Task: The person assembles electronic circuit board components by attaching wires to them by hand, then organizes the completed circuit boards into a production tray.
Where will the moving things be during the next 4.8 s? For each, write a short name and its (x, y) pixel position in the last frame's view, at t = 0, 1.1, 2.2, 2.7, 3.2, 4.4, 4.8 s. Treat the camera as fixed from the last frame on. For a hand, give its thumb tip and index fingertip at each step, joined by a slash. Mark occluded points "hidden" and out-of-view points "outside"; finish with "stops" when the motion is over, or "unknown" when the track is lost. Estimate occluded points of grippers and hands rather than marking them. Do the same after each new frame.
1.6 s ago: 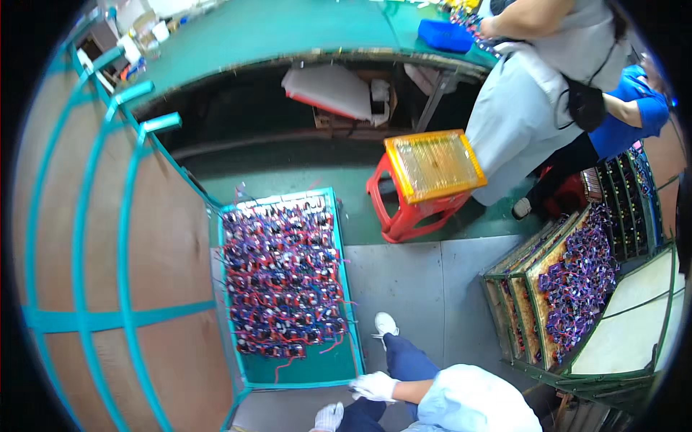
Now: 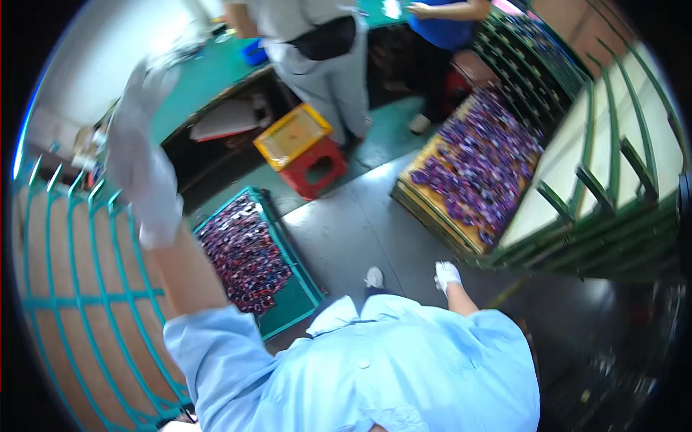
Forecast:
left hand: (134, 120)/(152, 83) (285, 290)/(297, 299) (314, 284)/(328, 290) (260, 265)/(270, 267) (267, 273)/(277, 276) (249, 261)/(259, 264) (247, 266)/(254, 271)
right hand: (435, 264)/(433, 273) (393, 200)/(399, 206) (342, 166)/(351, 170) (317, 171)/(328, 177) (314, 172)/(324, 179) (314, 180)/(321, 183) (298, 175)/(307, 177)

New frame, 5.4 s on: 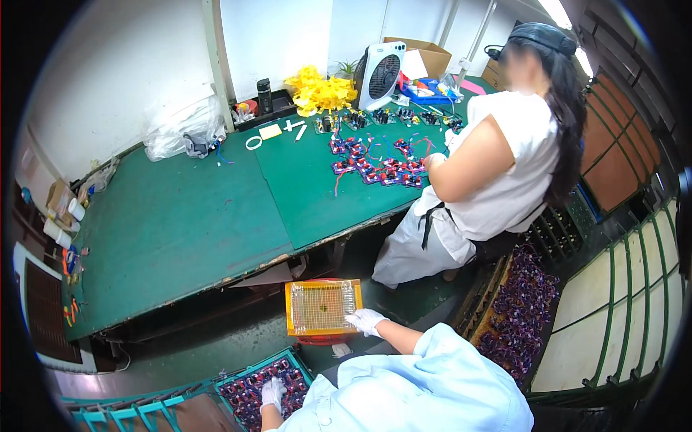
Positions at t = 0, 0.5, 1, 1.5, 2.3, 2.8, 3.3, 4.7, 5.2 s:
flat white blade tool: hidden hidden (334, 161) (320, 188) (302, 194) stops
bunch of wired purple circuit boards: (359, 170) (359, 170) (359, 170) (359, 170) (359, 170) (359, 170) (372, 165) (373, 179) (363, 187)
purple circuit board with wires: hidden hidden hidden (423, 186) (423, 186) (423, 186) (423, 186) (423, 186) (410, 174)
left hand: (276, 379)/(280, 384) (273, 286)/(268, 282) (314, 232)/(305, 218) (315, 236)/(304, 220) (311, 241)/(301, 224) (334, 228)/(324, 207) (379, 178)/(364, 147) (383, 177)/(379, 174) (371, 184)/(370, 180)
right hand: (346, 317)/(354, 325) (318, 263)/(321, 257) (329, 170)/(332, 174) (316, 193)/(319, 196) (383, 210)/(393, 199) (377, 203)/(400, 195) (376, 206)/(397, 199) (415, 200)/(429, 209) (415, 176)/(417, 178)

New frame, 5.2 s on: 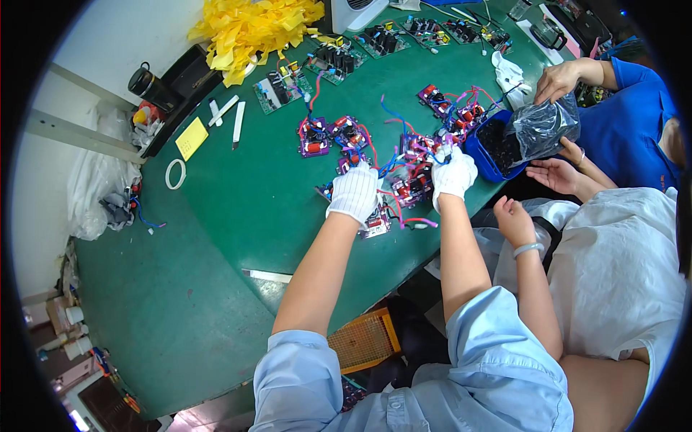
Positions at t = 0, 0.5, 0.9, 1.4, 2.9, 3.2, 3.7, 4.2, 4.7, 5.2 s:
bunch of wired purple circuit boards: (359, 200) (312, 245) (319, 237) (273, 278) outside outside outside outside outside outside
purple circuit board with wires: (411, 188) (352, 242) (376, 212) (360, 253) (362, 385) (392, 414) (424, 422) (425, 418) (382, 404) (385, 407)
purple circuit board with wires: (438, 157) (363, 209) (407, 205) (392, 246) (379, 384) (408, 416) outside (426, 429) (387, 418) (386, 418)
purple circuit board with wires: (349, 133) (311, 181) (367, 182) (367, 182) hidden hidden hidden hidden hidden hidden
left hand: (372, 188)/(368, 178) (319, 228)/(314, 223) (306, 225)/(309, 221) (236, 269)/(239, 260) outside outside outside stops
right hand: (443, 152)/(448, 155) (365, 185)/(363, 183) (421, 169)/(419, 168) (402, 201)/(399, 205) (360, 374)/(345, 373) (378, 409)/(378, 405) (424, 416)/(425, 414) (426, 413)/(424, 412) (391, 406)/(392, 403) (392, 406)/(388, 402)

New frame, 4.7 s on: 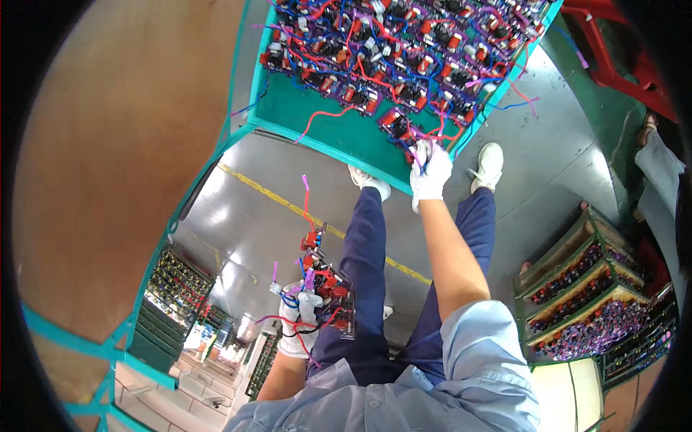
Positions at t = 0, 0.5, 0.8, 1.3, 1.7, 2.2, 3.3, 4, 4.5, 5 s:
bunch of wired purple circuit boards: (327, 284) (341, 286) (347, 278) (303, 202) (305, 121) (301, 124) (307, 129) stops
purple circuit board with wires: (398, 126) (389, 137) (402, 140) (402, 140) (402, 140) (402, 140) (395, 139) (392, 126) (402, 123) (402, 123)
purple circuit board with wires: (419, 149) (424, 147) (443, 163) (432, 161) (432, 161) (434, 160) (426, 175) (423, 230) (443, 238) (451, 220)
left hand: (301, 293)/(308, 291) (312, 294)/(319, 296) (317, 288)/(322, 287) (284, 197)/(278, 191) (305, 119)/(299, 112) (308, 146)/(303, 137) (392, 154)/(371, 137) (381, 125)/(373, 112) (421, 179)/(427, 191) (444, 216)/(456, 194)
right hand: (425, 147)/(430, 144) (419, 150)/(429, 135) (421, 188)/(430, 182) (377, 179)/(381, 171) (403, 178)/(407, 174) (432, 175)/(435, 183) (427, 192)/(441, 176) (437, 240)/(438, 239) (463, 245)/(458, 238) (451, 227)/(450, 221)

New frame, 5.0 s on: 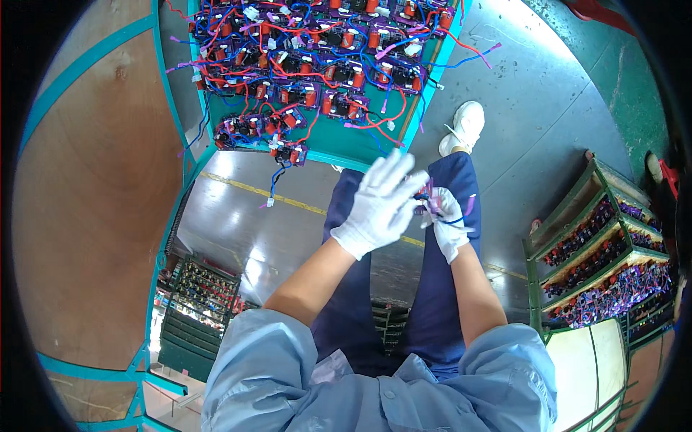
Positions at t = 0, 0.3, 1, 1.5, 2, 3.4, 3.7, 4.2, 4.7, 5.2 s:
purple circuit board with wires: (344, 106) (344, 106) (342, 106) (334, 107) (334, 108) (339, 114) (328, 118) (287, 97) (269, 103) (269, 103)
purple circuit board with wires: (422, 197) (417, 177) (390, 115) (386, 116) (382, 116) (380, 112) (367, 111) stops
purple circuit board with wires: (296, 95) (296, 95) (296, 95) (296, 95) (296, 95) (296, 95) (296, 95) (269, 87) stops
left hand: (405, 199)/(412, 173) (368, 139)/(370, 136) (342, 114)/(352, 127) (342, 114)/(322, 113) (335, 117)/(321, 105) (336, 118)/(325, 106) (333, 113)/(324, 102) (261, 98)/(248, 99) (257, 94)/(239, 83) (263, 96)/(247, 81)
right hand: (428, 203)/(424, 196) (437, 185)/(435, 181) (404, 131)/(401, 124) (412, 132)/(407, 126) (412, 125)/(419, 127) (417, 120)/(422, 109) (435, 125)/(433, 118) (316, 104)/(324, 90) (287, 71)/(283, 49) (273, 60)/(267, 46)

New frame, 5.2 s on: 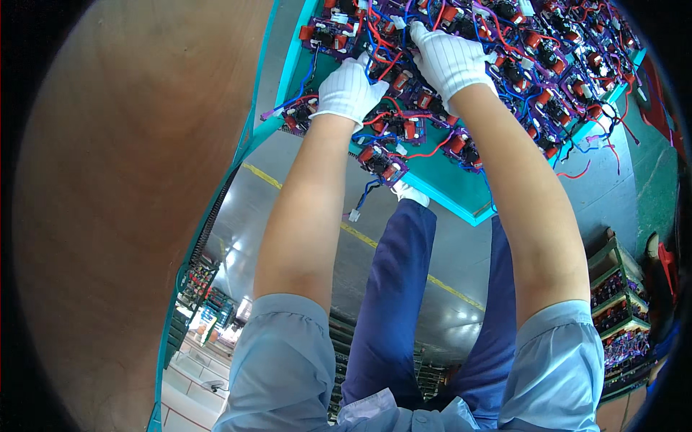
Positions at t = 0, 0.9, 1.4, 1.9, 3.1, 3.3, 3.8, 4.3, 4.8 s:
purple circuit board with wires: (389, 76) (378, 72) (370, 73) (379, 80) (376, 74) (377, 71) (388, 80) (380, 80) (365, 77)
left hand: (381, 85)/(361, 57) (363, 74)/(351, 52) (363, 72)/(338, 48) (374, 80)/(354, 86) (365, 62)/(341, 56) (367, 60)/(342, 54) (397, 78)/(366, 95) (376, 76)/(339, 65) (355, 66)/(350, 64)
right hand: (421, 53)/(418, 33) (432, 52)/(432, 44) (440, 100)/(446, 93) (442, 123)/(453, 118) (448, 127)/(457, 114) stops

